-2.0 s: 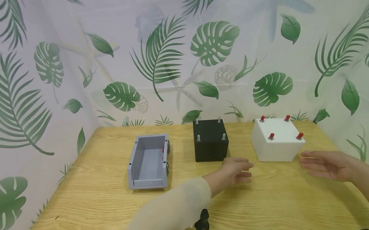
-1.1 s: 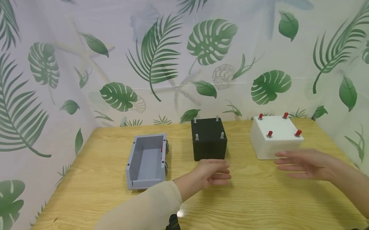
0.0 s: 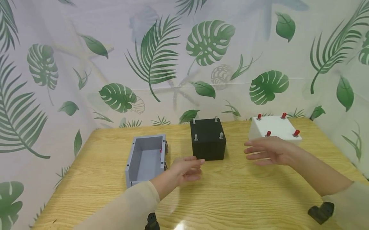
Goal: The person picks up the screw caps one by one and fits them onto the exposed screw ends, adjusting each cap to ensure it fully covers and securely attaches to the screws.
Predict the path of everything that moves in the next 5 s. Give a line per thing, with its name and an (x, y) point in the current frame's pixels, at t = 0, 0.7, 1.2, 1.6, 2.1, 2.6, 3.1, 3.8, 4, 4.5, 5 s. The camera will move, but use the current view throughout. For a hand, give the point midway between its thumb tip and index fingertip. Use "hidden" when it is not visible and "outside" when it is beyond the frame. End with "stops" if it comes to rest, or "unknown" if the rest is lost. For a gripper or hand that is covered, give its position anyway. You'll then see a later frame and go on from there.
black box with four screws: (208, 139) (208, 139) (208, 139) (208, 139) (208, 139) (208, 139) (208, 139) (208, 140) (209, 142) (209, 145) (210, 149)
left hand: (204, 155) (193, 143) (193, 130) (194, 127) (199, 127) (199, 128) (199, 128) (199, 129) (200, 130) (200, 133) (201, 136)
right hand: (245, 141) (235, 134) (229, 128) (225, 122) (221, 126) (221, 128) (220, 128) (220, 129) (220, 131) (220, 133) (222, 136)

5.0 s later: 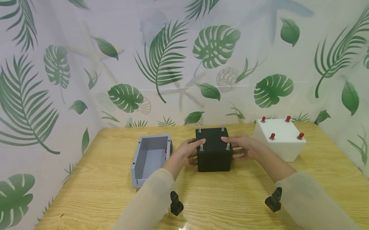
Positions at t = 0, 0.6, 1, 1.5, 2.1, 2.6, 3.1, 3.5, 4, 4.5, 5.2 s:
black box with four screws: (214, 149) (214, 153) (215, 156) (216, 160) (217, 167) (218, 174) (219, 181) (219, 186) stops
right hand: (226, 137) (227, 140) (227, 142) (228, 146) (230, 152) (231, 159) (233, 166) (234, 169) (234, 172) (234, 169) (232, 192)

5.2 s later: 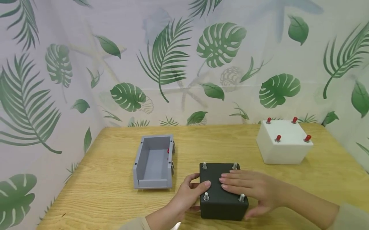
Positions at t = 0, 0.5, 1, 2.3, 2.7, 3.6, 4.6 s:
left hand: (208, 172) (209, 172) (207, 171) (177, 152) (170, 145) (175, 145) (175, 151)
right hand: (236, 195) (229, 195) (226, 192) stops

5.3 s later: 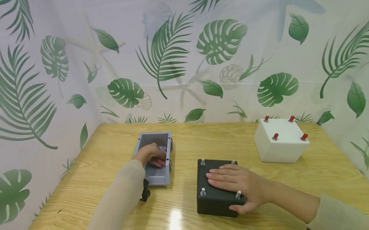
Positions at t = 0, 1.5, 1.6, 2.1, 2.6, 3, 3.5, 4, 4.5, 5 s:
red screw cap: hidden hidden hidden hidden (163, 157) (161, 156) (160, 150) (165, 147) (176, 146) (186, 144)
left hand: (173, 155) (174, 157) (174, 158) (173, 157) (171, 154) (170, 150) (169, 146) (174, 142) (183, 142) (192, 140)

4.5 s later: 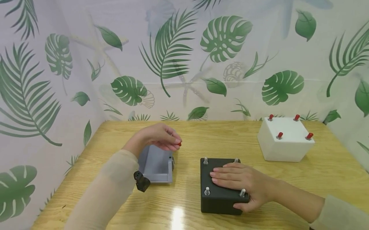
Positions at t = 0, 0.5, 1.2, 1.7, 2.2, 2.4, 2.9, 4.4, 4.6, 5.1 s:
red screw cap: (179, 144) (189, 142) (210, 142) (223, 151) (235, 154) (237, 157) (236, 159) stops
left hand: (186, 141) (195, 138) (214, 139) (227, 146) (238, 149) (241, 152) (239, 153) (230, 146) (228, 144) (217, 141)

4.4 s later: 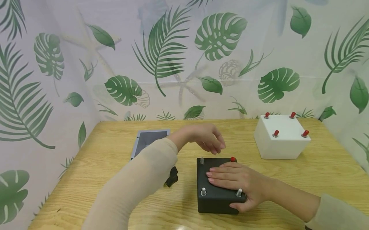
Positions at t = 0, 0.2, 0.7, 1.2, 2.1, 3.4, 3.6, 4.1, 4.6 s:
left hand: (226, 146) (224, 143) (213, 140) (201, 139) (175, 137) (172, 145) stops

